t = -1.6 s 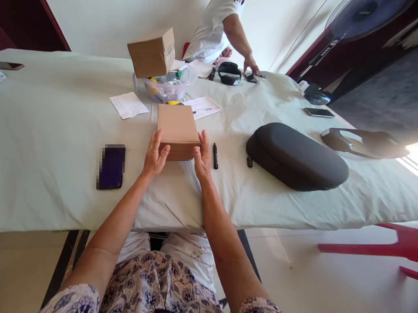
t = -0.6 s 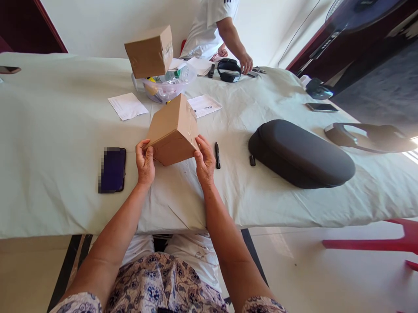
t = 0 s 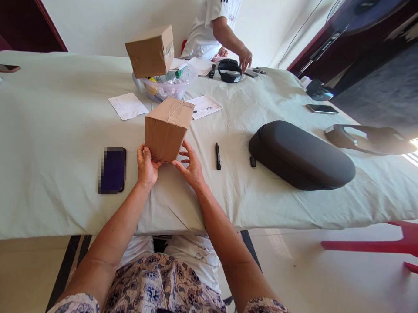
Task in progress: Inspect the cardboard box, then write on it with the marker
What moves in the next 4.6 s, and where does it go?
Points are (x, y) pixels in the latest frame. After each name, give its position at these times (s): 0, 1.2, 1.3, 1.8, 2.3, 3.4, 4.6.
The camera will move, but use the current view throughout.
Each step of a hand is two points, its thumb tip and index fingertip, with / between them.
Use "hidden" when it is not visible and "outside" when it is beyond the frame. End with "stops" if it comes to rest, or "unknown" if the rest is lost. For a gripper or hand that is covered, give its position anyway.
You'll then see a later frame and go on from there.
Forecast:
flat brown cardboard box: (168, 130) (175, 130) (175, 131) (179, 130) (181, 132) (179, 129) (184, 129)
left hand: (148, 146)/(147, 146) (175, 157)/(149, 139) (174, 157)/(150, 139) (158, 149)/(153, 136) (151, 146)/(155, 141) (133, 140)/(156, 137) (152, 147)/(153, 137)
right hand: (171, 162)/(182, 139) (172, 162)/(171, 155) (171, 162)/(172, 155) (193, 150)/(200, 145) (220, 146)/(215, 144) (221, 144)/(216, 141) (222, 146)/(219, 135)

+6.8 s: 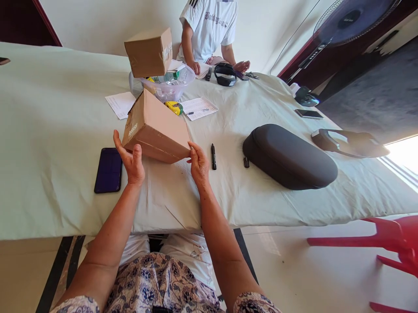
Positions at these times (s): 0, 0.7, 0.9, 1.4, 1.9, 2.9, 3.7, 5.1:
flat brown cardboard box: (155, 128) (171, 135) (169, 138) (174, 140) (176, 140) (164, 139) (167, 140) (161, 136)
left hand: (138, 144)/(117, 131) (137, 144)/(141, 144) (139, 146)/(141, 143) (155, 147)/(146, 145) (169, 153)/(146, 148) (156, 149)/(148, 135) (163, 153)/(156, 140) (134, 150)/(140, 137)
right hand: (191, 149)/(186, 143) (200, 149)/(197, 144) (198, 150)/(196, 145) (186, 152)/(198, 146) (184, 152)/(197, 149) (171, 167)/(165, 162) (190, 151)/(202, 143) (188, 153)/(187, 148)

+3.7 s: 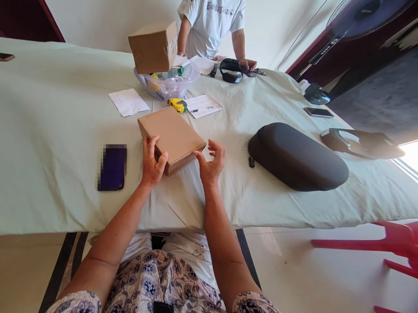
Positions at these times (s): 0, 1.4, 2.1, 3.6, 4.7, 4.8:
flat brown cardboard box: (171, 138) (165, 134) (174, 136) (179, 134) (183, 133) (182, 133)
left hand: (166, 151)/(160, 137) (138, 148)/(144, 135) (154, 145)/(155, 147) (170, 155)/(166, 138) (178, 162)/(171, 140) (178, 162)/(171, 140)
right hand: (194, 150)/(207, 141) (192, 151)/(191, 147) (199, 151)/(196, 143) (199, 150)/(198, 139) (175, 153)/(193, 141) (175, 153)/(193, 141)

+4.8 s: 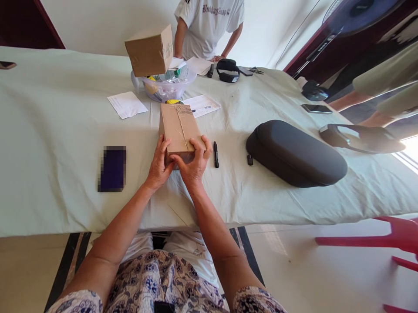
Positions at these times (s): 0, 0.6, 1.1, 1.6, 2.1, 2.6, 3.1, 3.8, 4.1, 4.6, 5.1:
black marker: (216, 154) (216, 154) (216, 154) (216, 154) (216, 154) (226, 151) (183, 174) (180, 176) (193, 156) (192, 148) (208, 158)
right hand: (173, 153)/(190, 141) (173, 155)/(189, 142) (173, 152)/(191, 140) (171, 153)/(189, 139) (211, 157)/(214, 150) (217, 163)/(225, 147) (175, 172)/(174, 163) (166, 167)/(166, 165) (174, 152)/(175, 151) (177, 143)/(177, 146) (195, 152)/(191, 156)

